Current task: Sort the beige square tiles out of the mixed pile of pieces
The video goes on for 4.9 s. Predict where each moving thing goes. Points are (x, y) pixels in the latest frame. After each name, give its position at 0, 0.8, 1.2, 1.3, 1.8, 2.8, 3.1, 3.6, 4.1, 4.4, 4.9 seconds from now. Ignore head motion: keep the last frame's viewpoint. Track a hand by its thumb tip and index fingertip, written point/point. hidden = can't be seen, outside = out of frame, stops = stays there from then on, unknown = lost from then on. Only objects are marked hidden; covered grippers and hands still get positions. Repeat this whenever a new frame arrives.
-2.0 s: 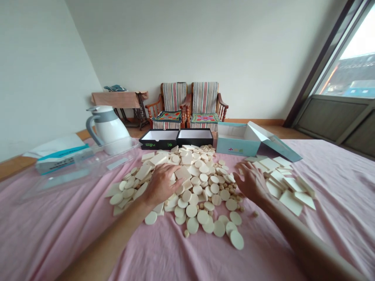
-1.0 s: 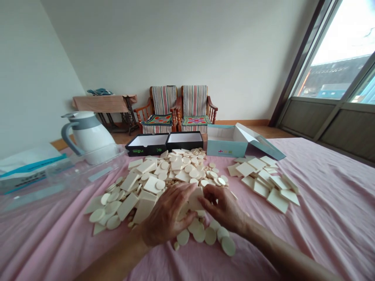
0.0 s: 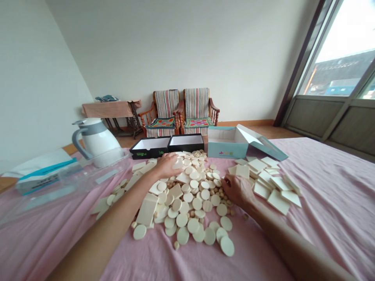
beige square tile: (178, 163) (217, 157) (226, 175) (225, 176) (249, 165) hidden hidden hidden hidden hidden hidden
left hand: (183, 170)/(181, 158) (219, 158)/(212, 151) (190, 165)/(190, 162) (184, 171)/(184, 168) (166, 182)/(168, 178) (167, 186)/(169, 183) (166, 186)/(168, 184) (165, 186)/(168, 183) (165, 186)/(168, 184) (161, 184)/(165, 181) (154, 181)/(158, 178)
right hand: (224, 179)/(227, 187) (242, 165)/(243, 171) (229, 178)/(226, 171) (227, 181)/(223, 168) (242, 165)/(247, 153) (218, 177)/(214, 171) (229, 179)/(224, 174) (223, 177)/(221, 171) (204, 177)/(204, 167) (202, 169)/(200, 163) (172, 173)/(176, 164)

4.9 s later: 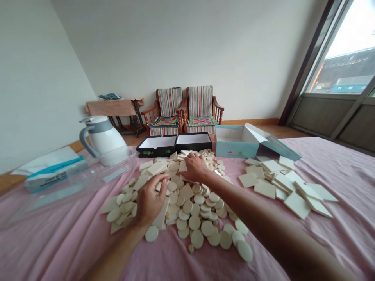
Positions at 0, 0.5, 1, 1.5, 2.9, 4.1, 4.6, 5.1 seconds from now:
beige square tile: (183, 165) (230, 161) hidden hidden hidden hidden hidden hidden
beige square tile: hidden hidden hidden hidden (193, 159) (252, 164) hidden hidden
left hand: (165, 181)/(169, 177) (164, 180)/(167, 176) (160, 178)/(164, 174) (161, 178)/(164, 175) (157, 177)/(161, 174) (159, 178)/(162, 175) (159, 196)/(166, 189) (155, 210)/(162, 203)
right hand: (181, 172)/(185, 163) (225, 165)/(230, 155) (202, 181)/(201, 178) (190, 182)/(196, 176) (188, 164)/(187, 152) (234, 173)/(231, 172) (223, 177)/(221, 178) (225, 177)/(221, 176)

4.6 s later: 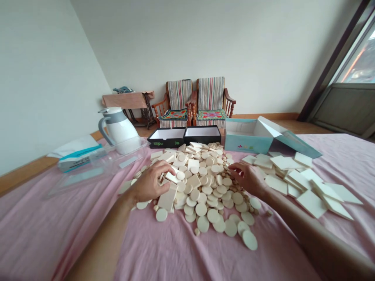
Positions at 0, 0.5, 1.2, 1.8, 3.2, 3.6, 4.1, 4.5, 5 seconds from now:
beige square tile: (168, 197) (167, 198) (200, 167) (211, 173) (209, 172) (237, 159) (260, 160) hidden hidden
beige square tile: hidden hidden (167, 157) (167, 157) (167, 157) (167, 157) (167, 156) (192, 159) (229, 164)
left hand: (168, 182)/(174, 177) (165, 194)/(171, 189) (198, 170)/(197, 163) (211, 181)/(207, 164) (205, 180)/(207, 158) (202, 173)/(204, 159) (166, 159)/(160, 147) (190, 165)/(189, 146) (205, 178)/(206, 167)
right hand: (231, 169)/(228, 170) (232, 169)/(229, 169) (231, 170)/(227, 169) (224, 173)/(219, 167) (226, 179)/(218, 164) (241, 167)/(241, 155) (257, 160)/(258, 155) (236, 170)/(233, 157) (234, 171)/(234, 158)

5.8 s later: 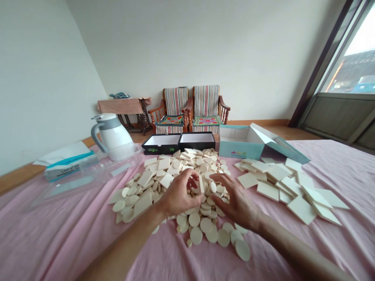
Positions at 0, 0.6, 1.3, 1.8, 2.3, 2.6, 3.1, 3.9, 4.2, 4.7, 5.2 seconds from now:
beige square tile: (201, 185) (257, 166) hidden hidden hidden hidden hidden hidden hidden hidden hidden
beige square tile: (167, 180) (168, 180) (168, 175) (202, 186) (256, 161) hidden hidden hidden hidden hidden hidden
beige square tile: hidden hidden hidden hidden hidden (166, 160) (168, 161) (239, 166) (260, 165) hidden hidden
beige square tile: hidden hidden hidden hidden hidden hidden hidden (155, 168) (154, 168) (172, 164) (214, 183)
left hand: (202, 196)/(201, 181) (169, 185)/(177, 176) (162, 182)/(167, 172) (200, 196)/(200, 178) (176, 171)/(174, 165) (179, 174)/(176, 163) (174, 170)/(182, 155) (184, 175)/(184, 162) (157, 173)/(153, 163) (174, 175)/(171, 161) (206, 191)/(203, 172)
right hand: (216, 193)/(211, 178) (253, 168)/(259, 158) (235, 176)/(230, 167) (214, 197)/(210, 174) (254, 164)/(262, 155) (248, 168)/(250, 162) (243, 171)/(240, 165) (238, 172)/(241, 161) (254, 163)/(260, 153) (230, 178)/(226, 167) (218, 190)/(217, 176)

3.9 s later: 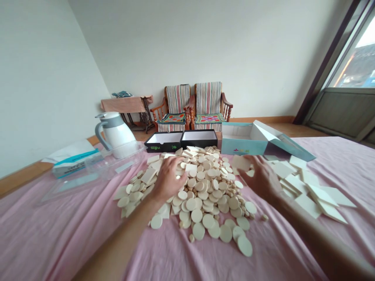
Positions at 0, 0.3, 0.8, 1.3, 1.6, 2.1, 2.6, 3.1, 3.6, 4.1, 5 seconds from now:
beige square tile: (241, 163) (262, 162) hidden hidden hidden hidden hidden hidden hidden hidden hidden
beige square tile: (156, 165) (156, 166) (174, 162) (215, 180) (264, 154) hidden hidden hidden hidden hidden hidden
beige square tile: hidden (169, 158) (169, 158) (169, 158) (169, 158) (169, 158) (169, 158) (169, 158) (169, 158) (169, 159) (234, 170)
left hand: (185, 172)/(186, 160) (160, 171)/(155, 160) (176, 172)/(173, 159) (208, 188)/(204, 169) (196, 174)/(194, 166) (196, 175)/(195, 169) (194, 175)/(195, 171) (194, 174)/(194, 172) (191, 175)/(194, 171) (171, 166)/(174, 154) (230, 197)/(225, 163)
right hand: (240, 169)/(243, 159) (256, 160)/(263, 150) (231, 175)/(228, 165) (219, 187)/(218, 173) (260, 159)/(269, 153) (237, 174)/(233, 164) (269, 160)/(265, 150) (248, 173)/(242, 169) (246, 170)/(243, 169) (239, 174)/(237, 178) (236, 167)/(235, 160)

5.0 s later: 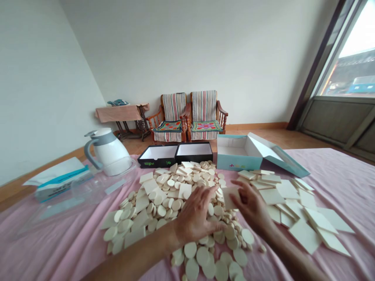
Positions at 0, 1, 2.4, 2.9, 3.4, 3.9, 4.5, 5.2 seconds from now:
beige square tile: (151, 186) (171, 187) hidden hidden hidden hidden hidden hidden
beige square tile: (185, 190) (185, 190) (185, 190) (185, 190) (185, 191) (216, 180) hidden hidden
left hand: (227, 230)/(220, 189) (177, 192)/(174, 174) (155, 194)/(153, 184) (156, 198)/(159, 191) (156, 200)/(161, 196) stops

